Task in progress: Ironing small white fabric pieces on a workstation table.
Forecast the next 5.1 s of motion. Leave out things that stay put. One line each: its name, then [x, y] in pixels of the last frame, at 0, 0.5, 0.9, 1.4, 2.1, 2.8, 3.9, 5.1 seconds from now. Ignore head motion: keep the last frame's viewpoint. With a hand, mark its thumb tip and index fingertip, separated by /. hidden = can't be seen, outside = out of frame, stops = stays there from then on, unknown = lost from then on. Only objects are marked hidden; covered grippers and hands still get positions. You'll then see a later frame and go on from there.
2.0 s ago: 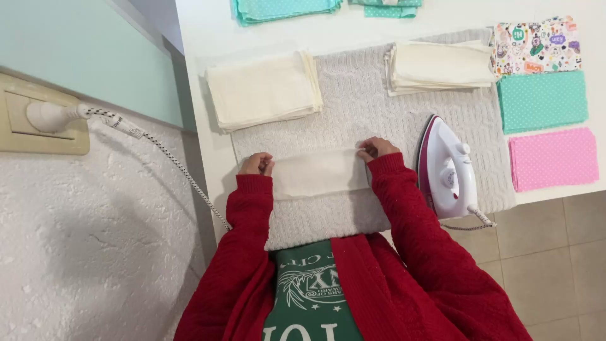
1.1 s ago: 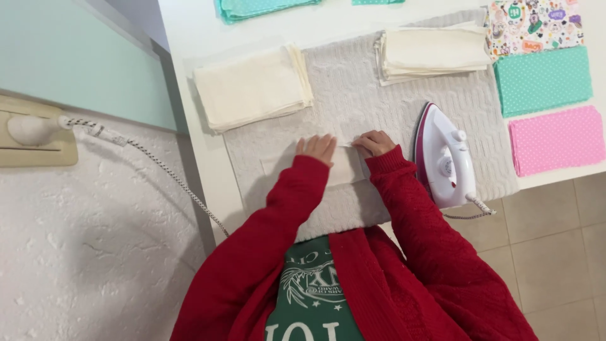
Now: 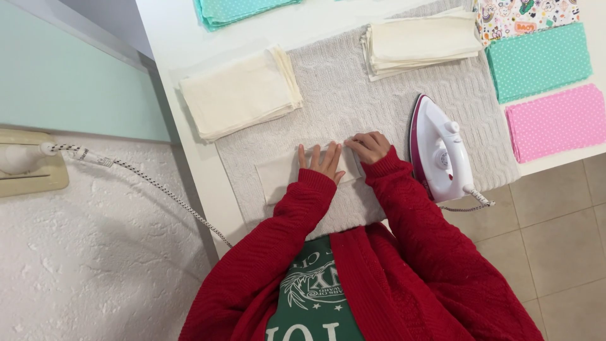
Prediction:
white and magenta iron: [439, 150] [440, 146] [410, 136] [388, 136] [368, 131] [334, 133] [300, 150] [292, 155]
small white fabric piece: [305, 171] [305, 170] [305, 168] [303, 166] [313, 167] [301, 172] [299, 184] [294, 194]
left hand: [342, 172]/[338, 147] [342, 166]/[338, 142] [339, 162]/[342, 140] [334, 162]/[337, 142] [305, 149]/[303, 151] [261, 164]/[263, 162] [242, 172]/[245, 168] [240, 176]/[251, 177]
right hand: [353, 140]/[348, 142] [446, 135]/[466, 127] [401, 136]/[421, 125] [386, 144]/[400, 129] [366, 144]/[378, 127] [332, 146]/[344, 127] [292, 160]/[306, 143] [283, 165]/[296, 145]

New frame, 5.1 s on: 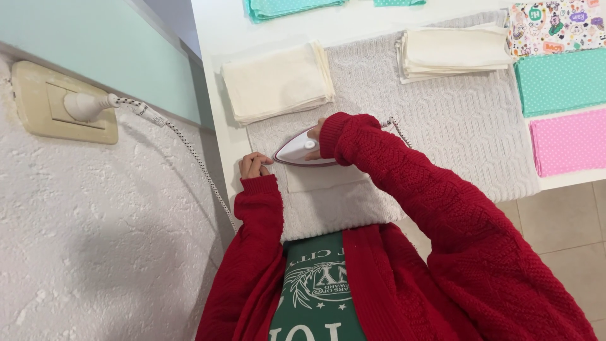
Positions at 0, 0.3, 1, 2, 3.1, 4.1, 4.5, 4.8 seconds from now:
left hand: [261, 165]/[273, 166] [260, 165]/[273, 166] [260, 164]/[273, 166] [259, 149]/[260, 148] [260, 159]/[266, 160] [259, 165]/[271, 167] [259, 166]/[271, 167] [259, 167]/[270, 155]

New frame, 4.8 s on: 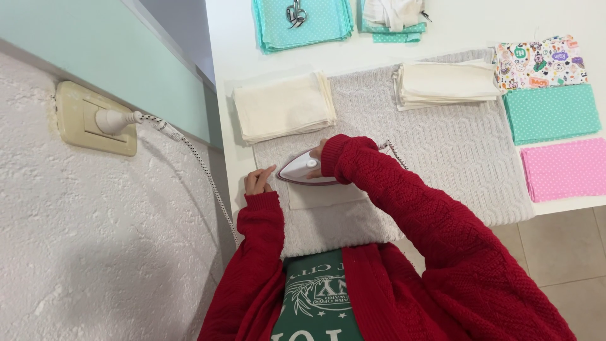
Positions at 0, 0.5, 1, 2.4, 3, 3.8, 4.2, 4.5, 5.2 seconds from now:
white and magenta iron: [313, 166] [314, 167] [314, 168] [314, 168] [308, 168] [339, 162] [368, 161] [381, 158] [390, 161]
left hand: [264, 183]/[276, 171] [262, 183]/[262, 161] [264, 182]/[270, 169] [254, 179]/[264, 175] [271, 193]/[248, 175] [299, 198]/[296, 179] stops
right hand: [311, 175]/[320, 162] [308, 176]/[321, 162] [308, 175]/[321, 162] [308, 175]/[321, 162] [306, 178]/[315, 163] [328, 165]/[344, 152] [359, 166]/[375, 150] [370, 159]/[389, 148] [380, 161]/[398, 150]

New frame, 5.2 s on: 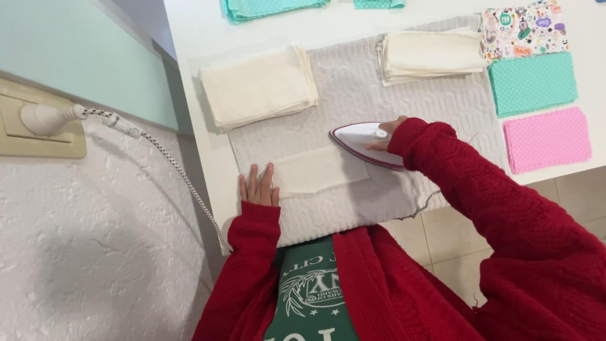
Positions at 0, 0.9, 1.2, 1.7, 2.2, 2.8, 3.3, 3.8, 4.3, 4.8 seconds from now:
white and magenta iron: [373, 145] [367, 180] [365, 175] [352, 177] [331, 178] [324, 179] [315, 181] [320, 184] [335, 195] [336, 205]
left hand: [277, 187]/[272, 169] [346, 216]/[350, 190] [342, 216]/[344, 189] [326, 228]/[324, 200] [308, 229]/[302, 201] [290, 181]/[287, 157] [282, 184]/[275, 162] [278, 184]/[274, 162] [277, 183]/[273, 161] [255, 197]/[247, 169]
right hand: [363, 146]/[381, 133] [368, 176]/[382, 174] [364, 167]/[378, 167] [348, 169]/[364, 170] [326, 173]/[341, 171] [314, 177]/[332, 174] [301, 179]/[320, 176] [307, 182]/[327, 177] [326, 198]/[339, 185] [327, 217]/[337, 203]

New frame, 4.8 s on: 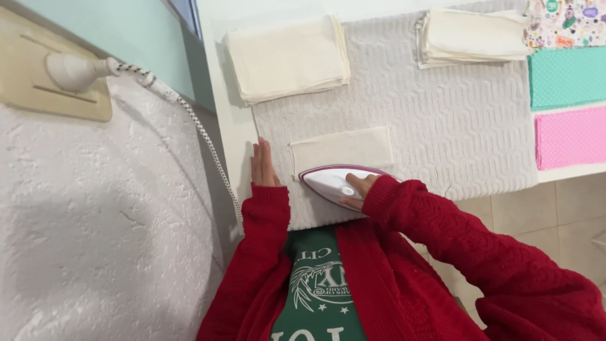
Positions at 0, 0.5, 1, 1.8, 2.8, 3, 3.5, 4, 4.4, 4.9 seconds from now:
white and magenta iron: [347, 188] [334, 187] [332, 188] [450, 157] [436, 160] [436, 160] [436, 160] [436, 160] [438, 154] [458, 161]
small white fabric piece: [342, 152] [342, 152] [342, 152] [337, 154] [390, 100] [451, 46] [468, 28] stops
small white fabric piece: [287, 58] [287, 58] [287, 58] [287, 58] [287, 58] [287, 58] [287, 58] [278, 37] [286, 31] [425, 94]
left hand: [271, 172]/[267, 141] [274, 180]/[271, 157] [272, 183]/[270, 158] [295, 138]/[290, 135] [348, 93]/[344, 71] [409, 37]/[408, 10] [409, 31]/[415, 17] [331, 7]/[327, 11] [260, 17]/[257, 13] [443, 73]/[445, 69]
right hand: [342, 199]/[353, 185] [326, 201]/[338, 185] [321, 201]/[335, 187] [450, 147]/[465, 148] [438, 98]/[441, 94] [490, 46]/[503, 41] [535, 31]/[556, 15] [551, 114]/[564, 98] [463, 149]/[474, 141] [484, 155]/[488, 160]

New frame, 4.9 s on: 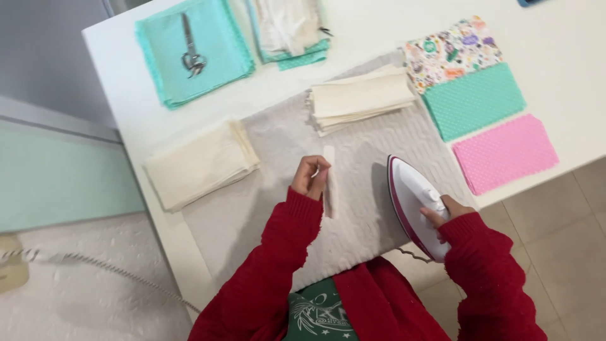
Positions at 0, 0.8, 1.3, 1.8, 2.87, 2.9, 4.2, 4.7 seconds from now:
white and magenta iron: [419, 207] [351, 218] [339, 191] [329, 199] [301, 229] [301, 230] [344, 186] [372, 179]
small white fabric piece: [328, 182] [288, 205] [284, 211] [281, 210] [287, 212] [287, 212] [287, 212] [283, 207]
left hand: [325, 169]/[325, 166] [267, 233]/[263, 218] [265, 236]/[250, 214] [265, 237]/[248, 214] [234, 251]/[234, 241] [233, 252]/[236, 244] [234, 250]/[237, 244] [261, 216]/[242, 204]
right hand: [423, 209]/[434, 209] [346, 227]/[364, 215] [331, 188]/[350, 187] [315, 198]/[332, 188] [289, 236]/[305, 229] [291, 239]/[307, 231] [337, 181]/[353, 177] [364, 172]/[384, 164]

